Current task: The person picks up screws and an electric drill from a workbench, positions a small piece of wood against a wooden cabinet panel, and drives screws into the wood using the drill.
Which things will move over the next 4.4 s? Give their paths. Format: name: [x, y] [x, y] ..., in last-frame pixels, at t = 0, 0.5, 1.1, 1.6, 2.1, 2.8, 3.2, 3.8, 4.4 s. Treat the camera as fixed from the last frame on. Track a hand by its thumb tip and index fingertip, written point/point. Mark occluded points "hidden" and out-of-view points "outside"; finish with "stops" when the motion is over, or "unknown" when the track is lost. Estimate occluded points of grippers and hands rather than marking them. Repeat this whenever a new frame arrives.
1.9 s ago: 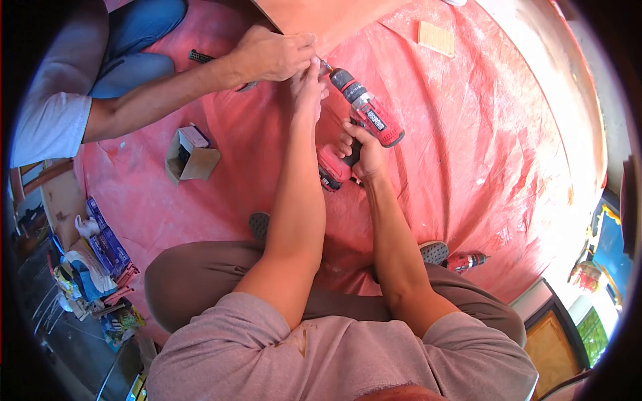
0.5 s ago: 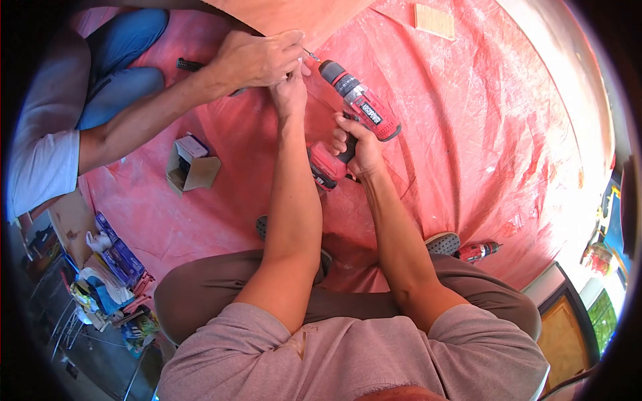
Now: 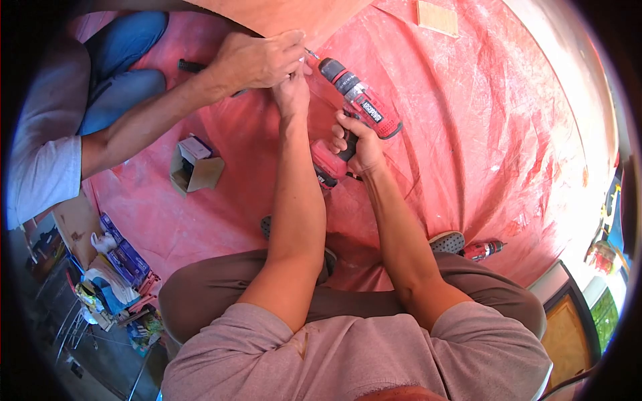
red and black cordless drill: [356, 114] [353, 113] [354, 109] [353, 109] [370, 127] [377, 137] [377, 135] [370, 130] [371, 121]
small dark screw: hidden hidden hidden hidden [299, 60] [322, 74] [321, 73] [322, 71] [324, 64]
left hand: [301, 55]/[303, 52] [299, 54]/[302, 55] [301, 55]/[303, 54] [299, 56]/[302, 62] [304, 78]/[307, 72] [311, 63]/[311, 60] [311, 63]/[312, 60] [318, 60]/[319, 59] [319, 54]/[321, 51]
right hand: [342, 114]/[346, 124] [339, 112]/[336, 118] [337, 108]/[338, 111] [337, 111]/[334, 109] [360, 133]/[354, 131] [365, 142]/[361, 141] [365, 140]/[362, 138] [358, 135]/[353, 135] [361, 123]/[355, 124]

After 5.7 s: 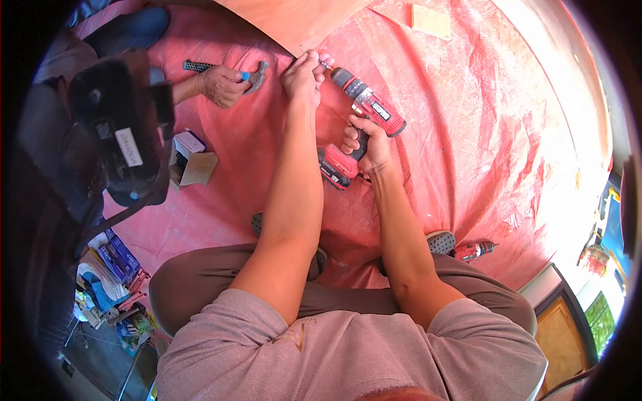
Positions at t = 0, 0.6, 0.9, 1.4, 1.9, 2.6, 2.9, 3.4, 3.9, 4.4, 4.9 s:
red and black cordless drill: [365, 116] [363, 116] [361, 116] [359, 114] stops
small dark screw: [320, 61] [319, 62] [319, 63] [317, 62] [312, 56] [309, 53] [309, 54] [310, 53] [310, 55] [312, 56] hidden
left hand: [314, 53]/[317, 51] [316, 53]/[318, 51] [316, 53]/[320, 51] [316, 54]/[320, 53] [299, 62]/[297, 59] [305, 57]/[305, 52] [307, 60]/[308, 57] [307, 60]/[308, 59] [308, 62]/[310, 61] stops
right hand: [354, 118]/[355, 123] [350, 118]/[351, 123] [348, 117]/[348, 122] [346, 114]/[346, 119] [346, 113]/[344, 116] [341, 112]/[340, 114] stops

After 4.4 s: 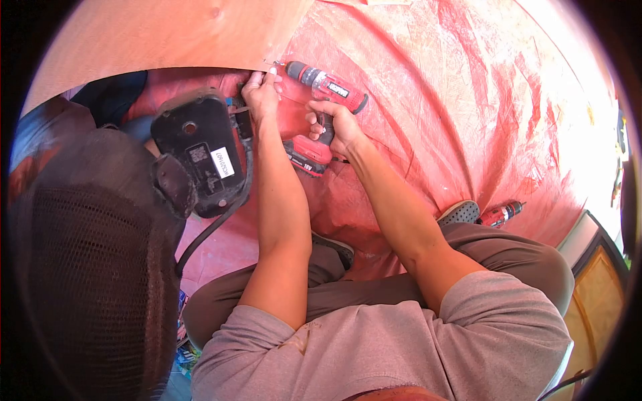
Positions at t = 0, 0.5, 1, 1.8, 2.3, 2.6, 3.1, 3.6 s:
red and black cordless drill: [327, 103] [328, 102] [323, 103] [331, 98] [337, 95] [354, 126] [333, 130] [326, 98]
left hand: [273, 68]/[276, 68] [277, 68]/[278, 65] [281, 76]/[278, 72] [245, 97]/[245, 96] [232, 93]/[229, 92] [232, 91]/[231, 91] [234, 91]/[231, 92] [233, 95]/[232, 96]
right hand: [313, 104]/[312, 108] [316, 107]/[314, 107] [318, 106]/[314, 105] [320, 93]/[329, 102] [328, 87]/[333, 91] [350, 91]/[357, 103] [332, 88]/[337, 102] [320, 85]/[328, 102]

